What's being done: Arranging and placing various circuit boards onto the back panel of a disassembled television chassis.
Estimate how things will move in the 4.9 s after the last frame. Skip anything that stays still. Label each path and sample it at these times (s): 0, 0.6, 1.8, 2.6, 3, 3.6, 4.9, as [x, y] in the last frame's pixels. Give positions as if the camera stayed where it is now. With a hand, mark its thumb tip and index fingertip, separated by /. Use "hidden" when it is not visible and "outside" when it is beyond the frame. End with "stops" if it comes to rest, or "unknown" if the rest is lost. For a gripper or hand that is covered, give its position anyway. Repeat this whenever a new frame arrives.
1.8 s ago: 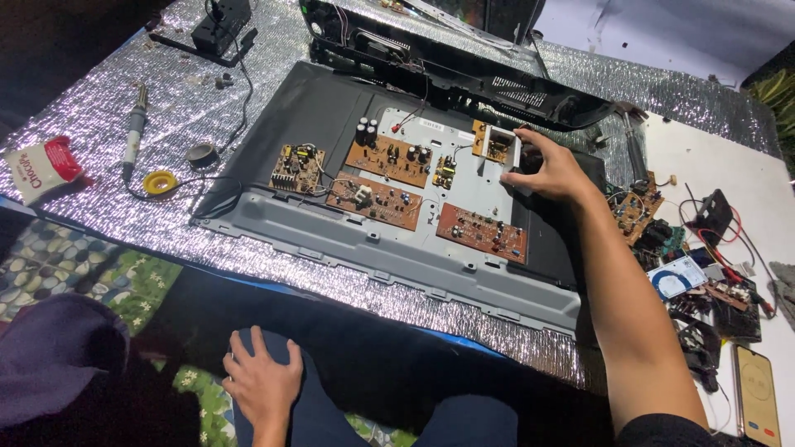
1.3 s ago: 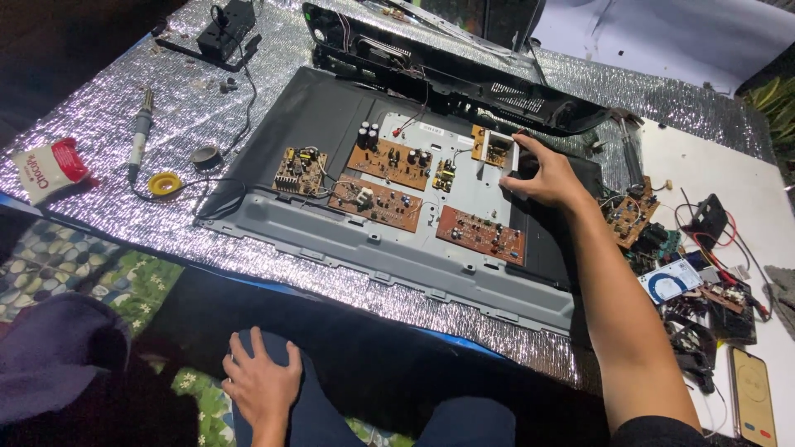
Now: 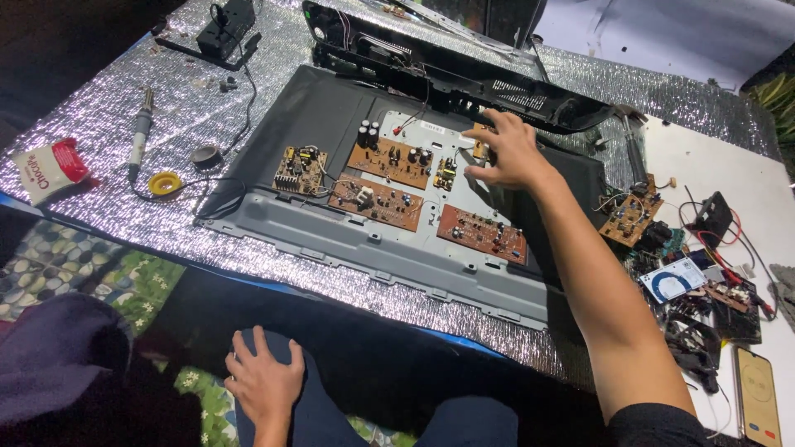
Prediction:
long brown circuit board: [630, 216] [630, 216] [630, 216] [641, 216] [650, 216] [600, 150] [322, 334]
left hand: [291, 344]/[257, 331] [290, 344]/[256, 331] [287, 346]/[253, 333] [287, 344]/[254, 332] [286, 348]/[251, 332] [288, 349]/[254, 333] [358, 325]/[358, 320]
right hand: [468, 170]/[462, 136] [464, 171]/[470, 153] [529, 169]/[547, 125] [626, 238]/[645, 236] [656, 241]/[677, 234] [625, 209]/[628, 181] [409, 337]/[397, 312]

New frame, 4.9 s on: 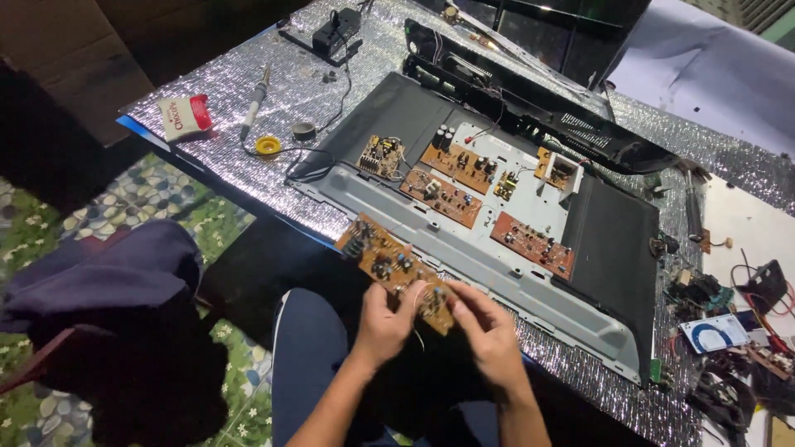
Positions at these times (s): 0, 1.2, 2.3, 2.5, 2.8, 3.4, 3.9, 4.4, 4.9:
long brown circuit board: [396, 271] [413, 315] [434, 322] [446, 326] [489, 329] [627, 238] [612, 218] stops
left hand: [413, 285]/[411, 283] [420, 312]/[419, 331] [440, 332]/[441, 344] [453, 338]/[446, 357] [454, 357]/[454, 326] [352, 333]/[348, 349] [354, 332]/[346, 350] [355, 333]/[350, 345] [355, 332]/[345, 352]
right hand: [456, 306]/[447, 283] [454, 298]/[462, 267] [429, 388]/[453, 331] [438, 381]/[459, 337] [485, 369]/[504, 338] [619, 262]/[636, 251] [606, 234]/[628, 229] [601, 238]/[618, 236] [600, 239]/[617, 242]

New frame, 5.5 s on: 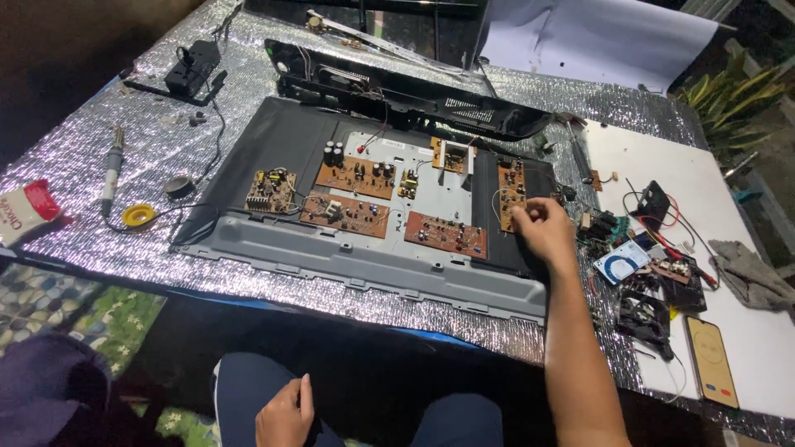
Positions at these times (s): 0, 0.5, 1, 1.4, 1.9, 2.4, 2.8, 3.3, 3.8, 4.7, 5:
silver plate with blue ring: [621, 262] [624, 264] [628, 266] [655, 268] [572, 219] [610, 189] [603, 208] [483, 324] [453, 335] [420, 399] [415, 446]
small reddish circuit board with wires: [672, 269] [672, 269] [645, 268] [619, 267] [581, 265] [544, 242] [520, 286] [422, 351] [390, 373] [323, 338] [321, 339]
left hand: [306, 380]/[305, 404] [305, 376]/[309, 394] [306, 375]/[309, 401] [304, 376]/[306, 406] [304, 378]/[306, 398] [309, 379]/[311, 388] [348, 383]/[336, 356] [390, 359]/[418, 324] [344, 345]/[399, 361] [293, 322]/[290, 305] [294, 323]/[313, 327]
right hand: [518, 211]/[531, 206] [602, 240]/[619, 220] [635, 261]/[643, 245] [668, 262]/[673, 247] [597, 208]/[601, 192] [647, 171]/[656, 156] [647, 184]/[655, 164] [532, 283]/[530, 261] [487, 297]/[482, 276] [409, 348]/[385, 331] [362, 364]/[350, 350]

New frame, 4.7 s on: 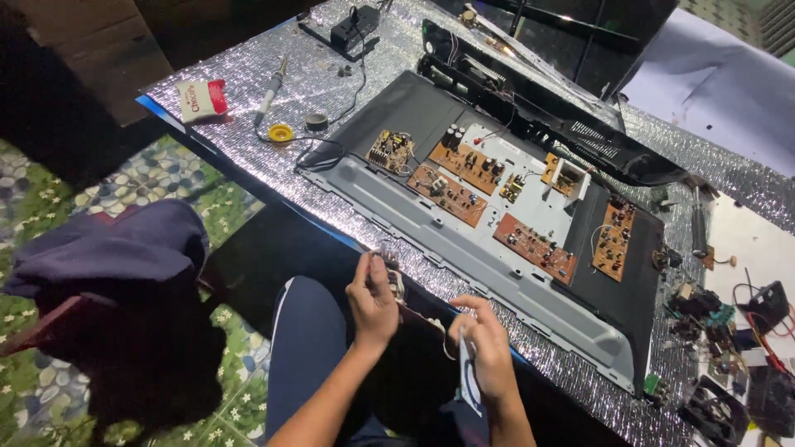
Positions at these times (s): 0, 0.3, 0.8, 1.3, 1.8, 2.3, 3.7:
silver plate with blue ring: [470, 375] [461, 408] [458, 411] [458, 401] [459, 393] [462, 365] hidden
small reddish circuit board with wires: [396, 288] [397, 288] [387, 296] [390, 286] [383, 287] [402, 263] [441, 159]
left hand: [378, 264]/[373, 251] [379, 265]/[388, 277] [355, 255]/[381, 270] [357, 252]/[384, 257] [334, 260]/[369, 255] [360, 252]/[384, 254] [319, 231]/[357, 238]
right hand: [467, 330]/[450, 306] [429, 321]/[418, 307] [398, 336]/[392, 321] [416, 316]/[411, 306] [411, 311]/[411, 296] [430, 286]/[435, 272] [462, 174]/[471, 157]

